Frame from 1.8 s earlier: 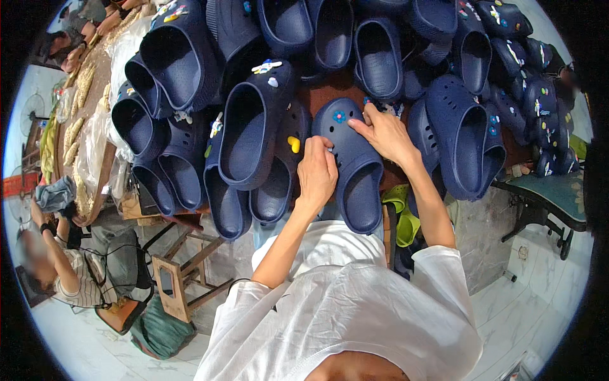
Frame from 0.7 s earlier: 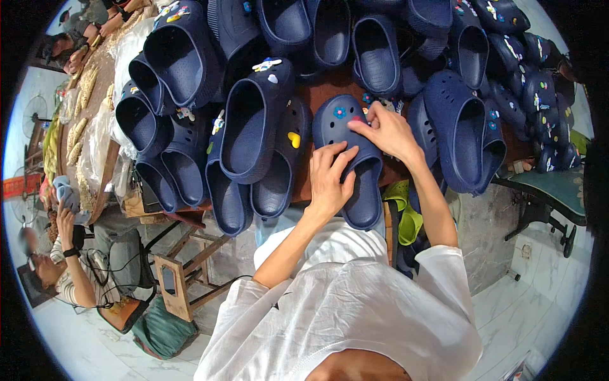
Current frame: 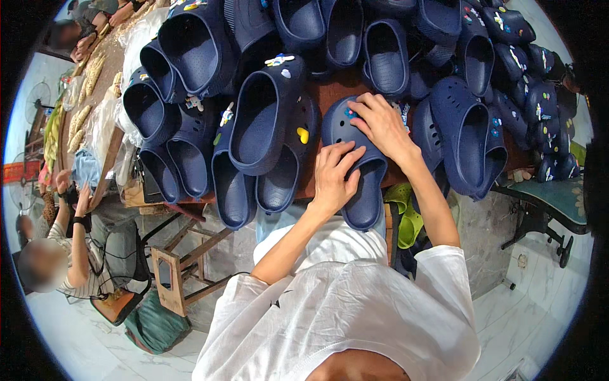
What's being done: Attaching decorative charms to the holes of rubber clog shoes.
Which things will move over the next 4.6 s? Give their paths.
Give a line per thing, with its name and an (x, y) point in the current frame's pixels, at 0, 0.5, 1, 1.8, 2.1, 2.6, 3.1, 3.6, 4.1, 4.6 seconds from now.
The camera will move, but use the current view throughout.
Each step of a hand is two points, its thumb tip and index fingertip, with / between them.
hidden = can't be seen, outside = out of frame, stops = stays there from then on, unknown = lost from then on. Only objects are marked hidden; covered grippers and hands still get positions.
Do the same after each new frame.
navy clog with red charm: (356, 161) (356, 162) (357, 160) (356, 163) (356, 163) (356, 164) (359, 162) (361, 151) (372, 127) (421, 104)
small red charm: hidden hidden hidden hidden hidden (362, 124) (365, 126) (352, 103) (380, 77) (448, 56)
left hand: (354, 171)/(362, 149) (353, 168)/(361, 148) (353, 166)/(361, 146) (352, 171)/(361, 152) (354, 173)/(363, 153) (353, 172)/(362, 153) (354, 172)/(360, 152) (335, 149)/(339, 132) (366, 143)/(369, 121) (364, 170)/(354, 137)
right hand: (355, 123)/(355, 106) (345, 114)/(354, 104) (363, 115)/(373, 113) (360, 122)/(376, 119) (361, 120)/(376, 122) (367, 119)/(378, 121) (364, 133)/(368, 123) (368, 191)/(380, 157) (388, 198)/(392, 171) (421, 184)/(426, 157)

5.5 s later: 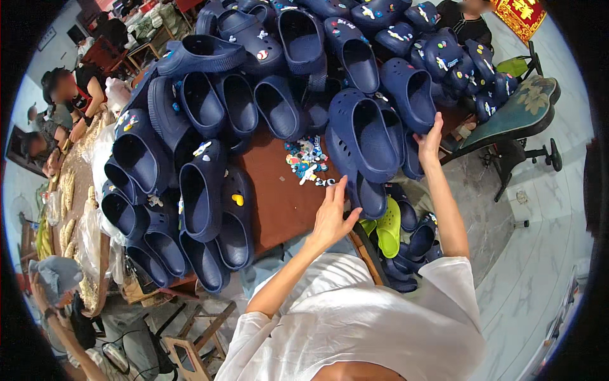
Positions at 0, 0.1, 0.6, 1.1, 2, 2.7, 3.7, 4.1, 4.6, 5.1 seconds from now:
navy clog with red charm: (409, 93) (412, 95) (410, 94) (410, 94) (410, 94) (410, 93) (370, 87) (368, 90) (364, 93) (355, 101)
plain navy clog: (365, 133) (365, 133) (365, 134) (374, 125) (367, 132) (371, 129) (398, 144) stops
navy clog with blue flower charms: (412, 154) (412, 154) (412, 154) (412, 154) (412, 154) (412, 154) (412, 154) (415, 125) (428, 133) (450, 155)
navy clog with round yellow charm: (392, 122) (392, 122) (392, 122) hidden hidden hidden hidden hidden (400, 119) (431, 150)
left hand: (358, 210)/(344, 176) (359, 212)/(342, 179) (366, 209)/(337, 183) (345, 211)/(328, 185) (358, 192)/(336, 176) (386, 182)/(382, 148) (386, 134)/(369, 103) (385, 143)/(365, 100) (381, 145)/(352, 99) (366, 145)/(337, 106)
right hand: (438, 114)/(426, 114) (440, 119)/(428, 118) (404, 153)/(394, 147) (417, 148)/(404, 145) (411, 154)/(399, 145) (432, 112)/(423, 118) (421, 113)/(410, 109) (394, 132)/(408, 130) (412, 138)/(423, 131) (439, 163)/(446, 161)

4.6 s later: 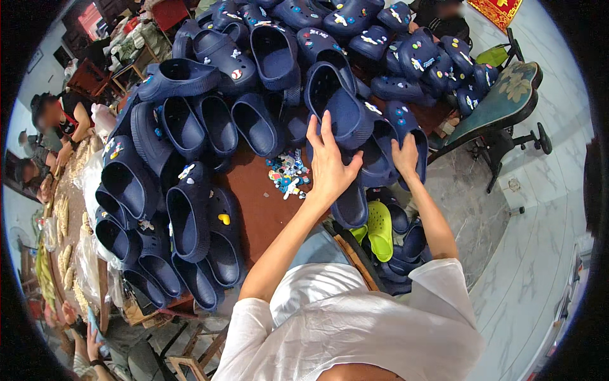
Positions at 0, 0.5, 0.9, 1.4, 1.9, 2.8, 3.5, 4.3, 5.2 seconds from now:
navy clog with red charm: (337, 104) (329, 113) (323, 123) (318, 131) (317, 135) (316, 141) stops
plain navy clog: (378, 152) (378, 152) (378, 152) (378, 152) (378, 152) (378, 152) (363, 125) (401, 139) (391, 118)
plain navy clog: (349, 200) (349, 200) (349, 200) (349, 200) (349, 200) (349, 200) (349, 200) (349, 179) (356, 159)
navy clog with blue flower charms: (407, 135) (432, 155) (450, 147) (406, 144) (367, 148) (263, 192) (267, 198) stops
navy clog with round yellow charm: (380, 124) (413, 151) (422, 153) (363, 161) (319, 178) (217, 213) (223, 217) stops
small red charm: hidden hidden (314, 86) hidden hidden (314, 109) stops
left hand: (359, 153)/(325, 111) (345, 155)/(311, 119) (339, 168)/(298, 129) (343, 187)/(304, 142) (318, 198)/(292, 172) (278, 247)/(266, 229) (308, 239)/(300, 221) (352, 225)/(353, 215) (348, 203)/(342, 179)
right hand: (394, 141)/(405, 133) (423, 164)/(431, 161) (436, 180)/(449, 170) (399, 187)/(417, 168) (368, 195)/(386, 173) (256, 217)/(260, 203) (374, 133)/(392, 120) (407, 133)/(418, 127) (357, 157)/(376, 133)

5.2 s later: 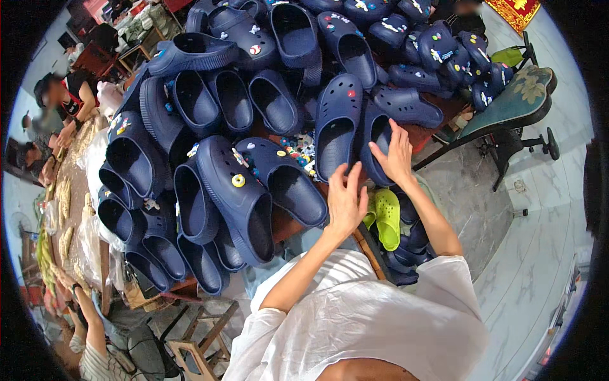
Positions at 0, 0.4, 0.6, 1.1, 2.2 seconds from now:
navy clog with red charm: (338, 126) (336, 125) (340, 123) (393, 101) (403, 105)
small red charm: (351, 93) (351, 95) (354, 89) (408, 65) hidden
left hand: (362, 189)/(358, 164) (338, 188)/(340, 163) (343, 188)/(348, 165) (352, 206)/(361, 190) (277, 230)/(284, 218)
right hand: (373, 144)/(393, 120) (374, 144)/(387, 123) (343, 151)/(361, 132) (403, 113)/(406, 102) (420, 125)/(416, 128)

